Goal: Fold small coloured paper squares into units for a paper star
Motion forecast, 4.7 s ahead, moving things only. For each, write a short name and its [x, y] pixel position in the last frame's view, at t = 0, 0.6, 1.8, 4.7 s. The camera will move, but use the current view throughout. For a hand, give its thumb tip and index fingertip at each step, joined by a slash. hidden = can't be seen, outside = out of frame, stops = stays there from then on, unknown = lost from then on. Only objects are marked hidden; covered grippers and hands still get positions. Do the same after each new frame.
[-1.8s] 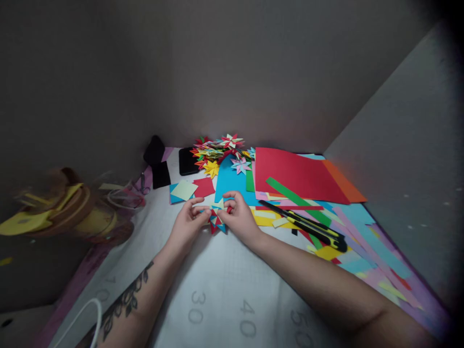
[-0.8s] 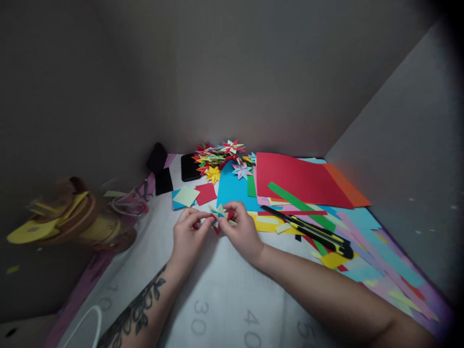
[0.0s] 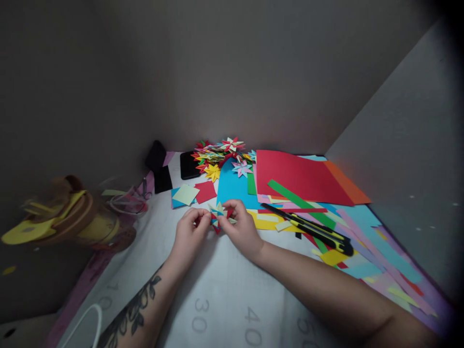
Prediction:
left hand: [211, 215]/[211, 220] [211, 214]/[202, 217] [200, 206]/[200, 208] unknown
right hand: [221, 216]/[223, 206] [220, 215]/[223, 204] [224, 210]/[228, 201] [224, 216]/[222, 217]

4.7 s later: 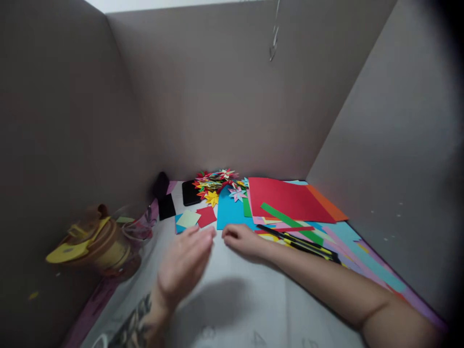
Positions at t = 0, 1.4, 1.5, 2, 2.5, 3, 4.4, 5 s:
pale green paper square: [188, 219] [204, 229] [212, 245] [223, 267] [223, 266] [224, 270] [221, 267] [233, 245]
right hand: [226, 238]/[224, 238] [226, 255]/[223, 257] [230, 250]/[225, 250] [235, 266]/[232, 248] [235, 262]/[230, 253] [232, 263]/[227, 254] [231, 263]/[227, 254] [236, 255]/[235, 235]

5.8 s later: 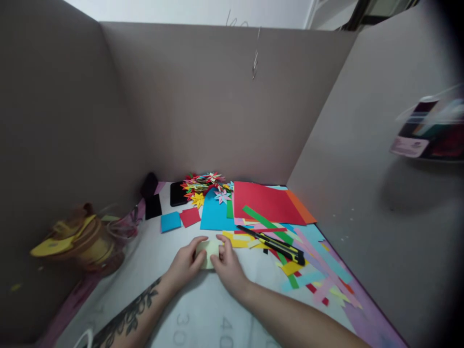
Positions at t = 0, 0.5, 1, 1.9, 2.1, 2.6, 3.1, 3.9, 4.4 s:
pale green paper square: [210, 252] [207, 253] [203, 257] [204, 262] [208, 267] [209, 262] [207, 260] [208, 264] [216, 271]
left hand: [204, 252]/[207, 240] [197, 259]/[199, 242] [192, 259]/[196, 243] [194, 265]/[199, 249] [196, 269]/[203, 253] [197, 266]/[203, 248] [196, 262]/[199, 245] [198, 275]/[200, 258] [211, 280]/[206, 262]
right hand: [213, 257]/[216, 238] [217, 252]/[220, 236] [217, 246]/[214, 238] [215, 256]/[212, 246] [216, 256]/[215, 249] [219, 256]/[218, 245] [224, 260]/[216, 251] [223, 274]/[221, 276] [228, 266]/[229, 267]

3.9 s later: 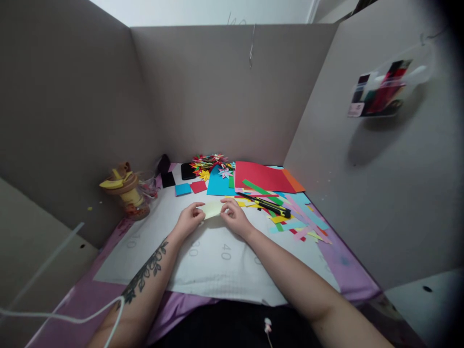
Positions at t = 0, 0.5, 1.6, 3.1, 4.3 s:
left hand: [205, 215]/[206, 207] [214, 216]/[211, 208] [213, 215]/[211, 218] [217, 222]/[217, 225] [211, 225]/[215, 223]

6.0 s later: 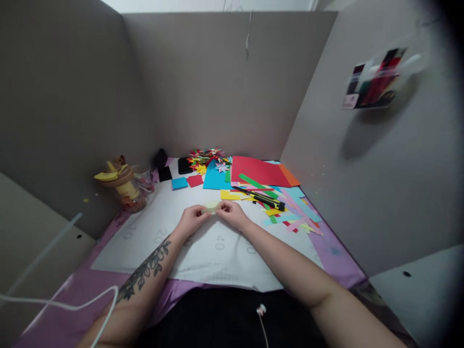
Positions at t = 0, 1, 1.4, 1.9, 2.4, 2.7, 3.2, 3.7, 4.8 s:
left hand: [211, 215]/[209, 216] [211, 211]/[207, 216] [212, 212]/[207, 217] [212, 213]/[207, 217] [212, 212]/[206, 218] [212, 212]/[205, 217] [211, 213]/[204, 217] [212, 212]/[204, 216] [212, 214]/[205, 207]
right hand: [217, 211]/[219, 212] [217, 208]/[221, 210] [218, 208]/[221, 210] [219, 208]/[223, 210] [219, 207]/[223, 210] [219, 207]/[223, 210] [219, 207]/[224, 209] [220, 207]/[227, 206] [218, 207]/[220, 211]

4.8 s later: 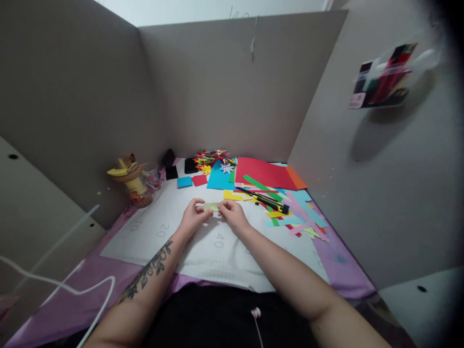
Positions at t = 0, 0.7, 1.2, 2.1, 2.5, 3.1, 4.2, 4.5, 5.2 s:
right hand: [218, 205]/[221, 209] [217, 206]/[219, 209] [215, 210]/[218, 212] [219, 206]/[225, 211] [225, 201]/[228, 197] [220, 209]/[221, 203] stops

